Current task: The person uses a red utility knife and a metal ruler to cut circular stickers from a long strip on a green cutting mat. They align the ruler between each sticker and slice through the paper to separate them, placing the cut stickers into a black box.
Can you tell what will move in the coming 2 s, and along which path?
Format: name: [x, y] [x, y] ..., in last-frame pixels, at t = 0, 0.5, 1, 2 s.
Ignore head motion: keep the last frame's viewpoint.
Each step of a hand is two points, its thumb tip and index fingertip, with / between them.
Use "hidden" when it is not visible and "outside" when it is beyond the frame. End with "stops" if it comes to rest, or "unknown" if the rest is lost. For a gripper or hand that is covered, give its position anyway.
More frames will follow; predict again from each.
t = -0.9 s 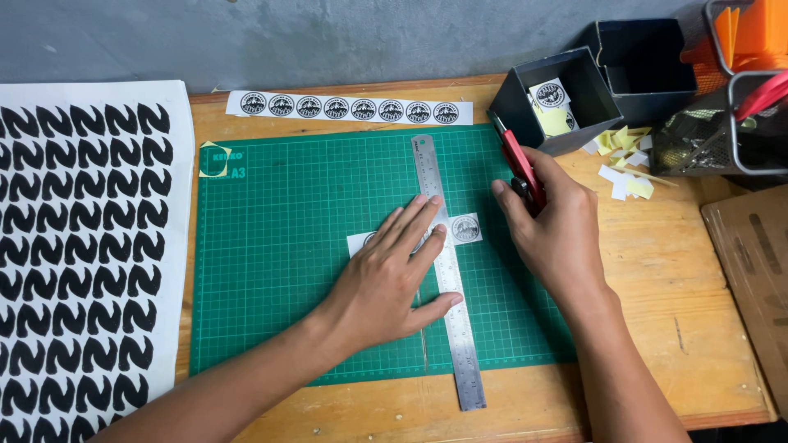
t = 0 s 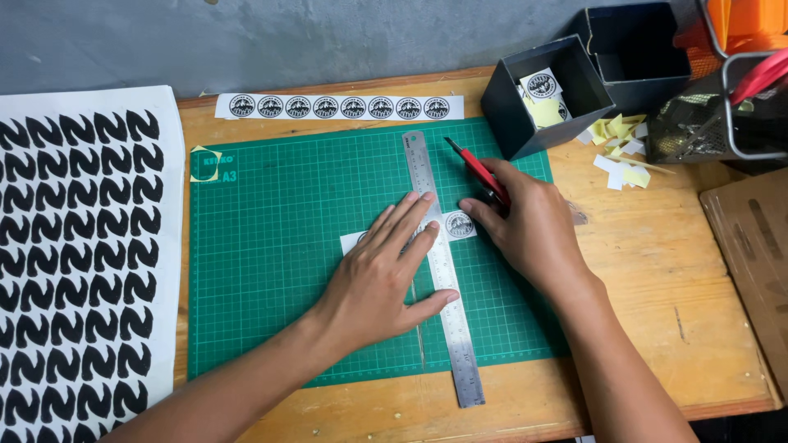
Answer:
red utility knife: [481, 172] [481, 172] [486, 170] [460, 244]
right hand: [470, 205]/[477, 162] [467, 207]/[477, 163] [474, 197]/[479, 152] [462, 279]/[458, 216]

